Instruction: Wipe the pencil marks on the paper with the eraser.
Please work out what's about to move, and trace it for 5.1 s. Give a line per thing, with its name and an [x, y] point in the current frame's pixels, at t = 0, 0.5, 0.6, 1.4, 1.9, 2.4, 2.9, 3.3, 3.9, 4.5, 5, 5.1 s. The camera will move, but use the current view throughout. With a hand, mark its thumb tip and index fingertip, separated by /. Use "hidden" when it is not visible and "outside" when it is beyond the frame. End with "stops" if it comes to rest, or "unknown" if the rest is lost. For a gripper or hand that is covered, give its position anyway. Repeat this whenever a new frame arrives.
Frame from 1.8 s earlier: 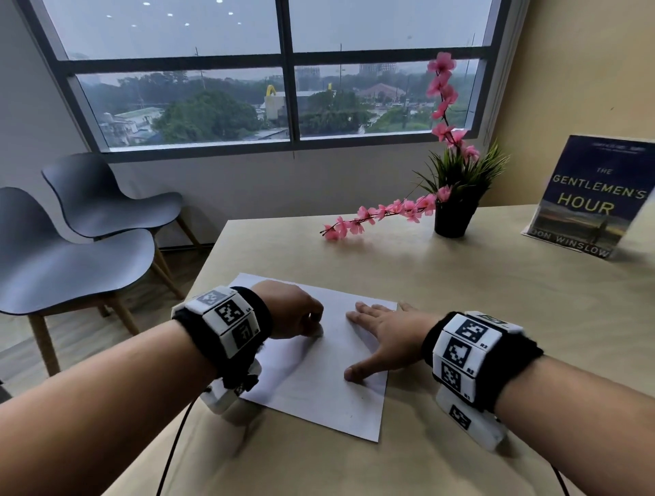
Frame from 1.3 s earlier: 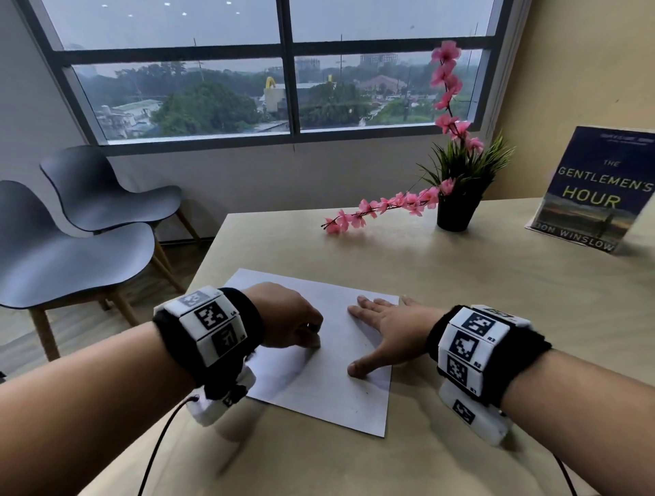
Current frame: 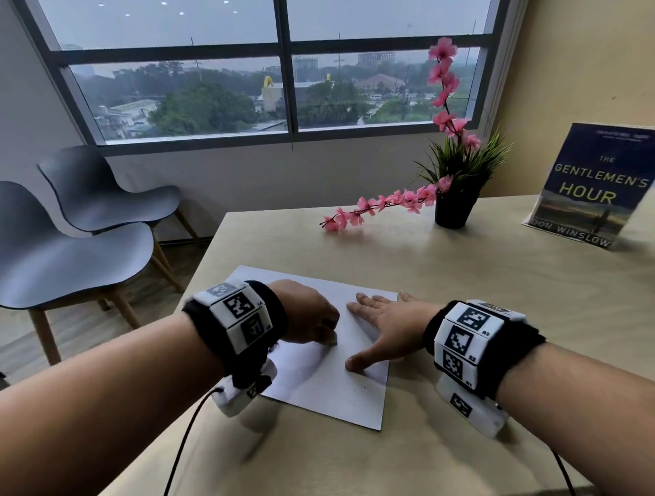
small white eraser: [332, 343] [318, 350] [316, 352] [303, 340] [298, 361] [300, 348] [317, 349] [315, 350] [299, 351] [289, 357] [295, 375] [298, 365]
left hand: [339, 333]/[328, 326] [323, 339]/[313, 334] [322, 341]/[311, 334] [310, 333]/[297, 328] [304, 352]/[294, 345] [307, 339]/[295, 334] [325, 339]/[312, 335] [322, 342]/[309, 338] [308, 343]/[294, 337] [299, 348]/[288, 342] [302, 362]/[292, 355] [307, 355]/[295, 348]

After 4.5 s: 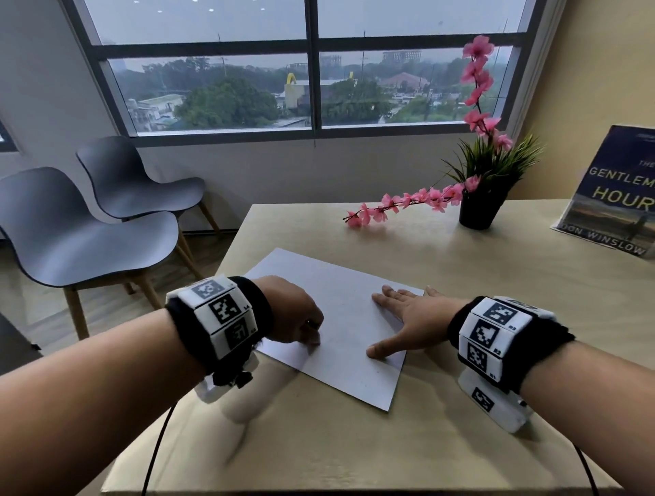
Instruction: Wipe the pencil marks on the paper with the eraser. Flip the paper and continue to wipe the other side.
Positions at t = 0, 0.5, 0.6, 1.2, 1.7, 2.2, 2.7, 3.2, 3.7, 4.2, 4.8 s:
white sheet of paper: [325, 322] [327, 323] [327, 323] [329, 323] [329, 323] [327, 320] [329, 321] [329, 322] [330, 321] [331, 386] [330, 382]
small white eraser: [312, 344] [318, 360] [321, 351] [339, 359] [315, 350] [299, 354] [317, 371] [329, 360] [329, 356] [370, 299] [389, 314]
left hand: [323, 335]/[311, 329] [325, 349]/[315, 342] [331, 342]/[318, 335] [347, 348]/[334, 341] [325, 341]/[312, 336] [308, 346]/[296, 340] [323, 357]/[311, 353] [335, 348]/[325, 344] [343, 352]/[330, 346] [371, 303]/[366, 297] [319, 353]/[321, 306]
right hand: [368, 350]/[374, 290] [369, 350]/[374, 290] [370, 351]/[375, 291] [370, 349]/[376, 290] [370, 350]/[376, 290] [370, 349]/[376, 289] [370, 349]/[376, 289] [370, 349]/[376, 289] [371, 349]/[378, 288] [370, 301]/[376, 293] [389, 313]/[404, 309]

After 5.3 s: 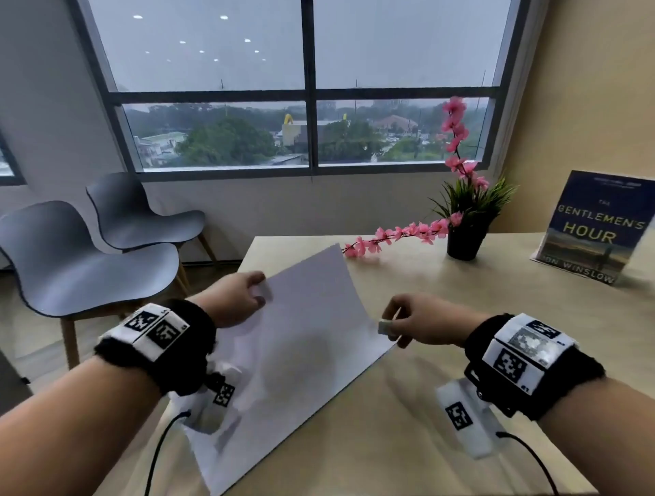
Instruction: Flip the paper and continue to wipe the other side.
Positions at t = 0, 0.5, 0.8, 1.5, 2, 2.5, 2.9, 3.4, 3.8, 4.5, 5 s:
white sheet of paper: [287, 353] [298, 241] [305, 268] [326, 365] [334, 360] stops
small white eraser: [386, 327] [367, 197] [352, 182] [330, 348] [290, 334] [292, 336] [291, 333] [300, 357] [304, 354] [311, 353] [315, 342]
left hand: [261, 299]/[263, 279] [225, 243]/[242, 238] [229, 261]/[223, 241] [255, 338]/[272, 312] [294, 367]/[292, 315] [297, 366]/[294, 314] stops
right hand: [375, 326]/[383, 328] [357, 198]/[361, 191] [344, 181]/[351, 182] [332, 343]/[322, 344] [288, 338]/[293, 327] [288, 339]/[295, 329] [289, 336]/[295, 327] [297, 360]/[302, 351] [303, 355]/[306, 348] [306, 354]/[315, 345] [310, 346]/[319, 338]

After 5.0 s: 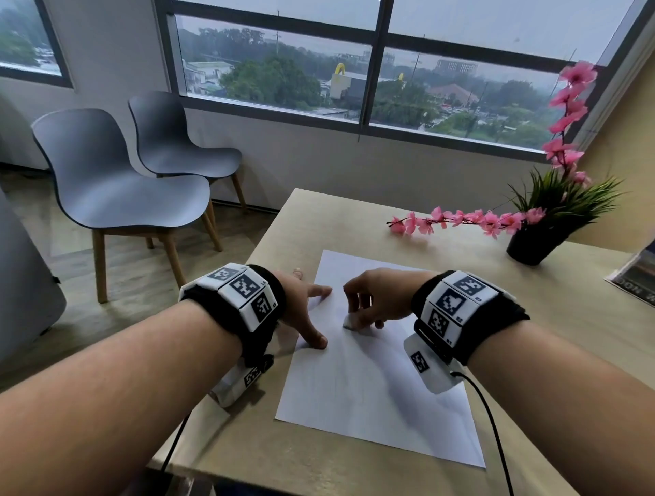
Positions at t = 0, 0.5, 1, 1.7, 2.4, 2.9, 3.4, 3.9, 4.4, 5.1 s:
white sheet of paper: [372, 346] [365, 344] [361, 348] stops
small white eraser: [350, 322] [347, 333] [346, 320] [354, 332] [364, 351] [372, 333] [379, 331] [385, 350] [392, 343] [402, 335]
left hand: [329, 344]/[331, 283] [319, 342]/[329, 277] [340, 347]/[342, 286] [340, 348]/[342, 282] [344, 349]/[348, 284] [356, 354]/[355, 290] stops
right hand: [344, 325]/[355, 318] [346, 333]/[351, 326] [341, 322]/[350, 314] [350, 331]/[359, 322] [362, 352]/[368, 342] [368, 337]/[375, 327] [373, 336]/[383, 327] [381, 353]/[388, 341] [389, 351]/[397, 340] [402, 338]/[406, 331]

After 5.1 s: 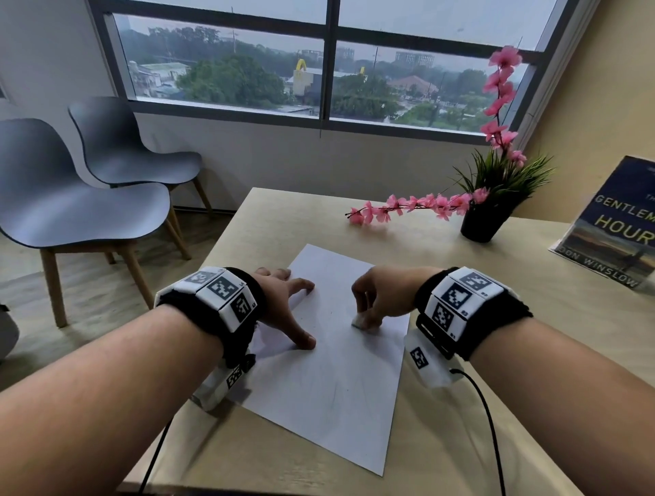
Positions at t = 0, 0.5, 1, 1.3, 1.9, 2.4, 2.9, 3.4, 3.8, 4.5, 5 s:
white sheet of paper: [323, 344] [322, 343] [322, 343] [321, 343] [322, 343] [322, 342] [323, 342] [313, 314] [310, 309] stops
small white eraser: [360, 321] [366, 339] [368, 339] [375, 336] [384, 345] [389, 332] [394, 337] [361, 349] [355, 335] [345, 361] [341, 330]
left hand: [315, 346]/[313, 282] [314, 346]/[313, 282] [315, 345]/[312, 282] [313, 346]/[313, 282] [314, 346]/[312, 283] [314, 345]/[313, 283] [314, 346]/[312, 282] [299, 322]/[298, 267] [314, 362]/[329, 307] stops
right hand: [360, 325]/[364, 317] [362, 345]/[370, 332] [362, 345]/[370, 332] [370, 346]/[376, 333] [383, 351]/[387, 338] [385, 340]/[392, 326] [391, 340]/[397, 328] [357, 352]/[358, 337] [349, 338]/[351, 327] [339, 364]/[345, 351] [332, 335]/[344, 324]

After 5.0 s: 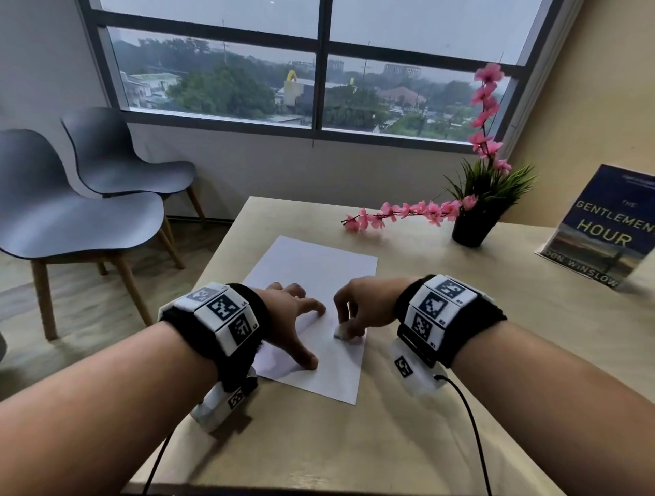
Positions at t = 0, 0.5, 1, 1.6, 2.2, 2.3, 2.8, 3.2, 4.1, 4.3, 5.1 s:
white sheet of paper: [307, 311] [307, 310] [308, 306] [310, 306] [309, 306] [309, 306] [309, 306] [321, 305] stops
small white eraser: [342, 332] [339, 346] [349, 333] [351, 349] [340, 331] [340, 338] [335, 342] [355, 341] [355, 356] [349, 342] [339, 341]
left hand: [318, 366]/[327, 307] [318, 367]/[327, 306] [316, 368]/[330, 305] [317, 370]/[330, 305] [316, 370]/[316, 299] [315, 370]/[316, 299] [315, 370]/[316, 298] [317, 368]/[329, 301] [313, 369]/[323, 301] [314, 367]/[314, 294] [314, 368]/[313, 294]
right hand: [333, 337]/[344, 327] [333, 348]/[344, 338] [343, 337]/[348, 326] [346, 354]/[354, 342] [332, 336]/[340, 325] [334, 343]/[343, 333] [327, 346]/[337, 336] [347, 349]/[356, 338] [348, 361]/[356, 348] [342, 347]/[352, 337] [332, 345]/[343, 335]

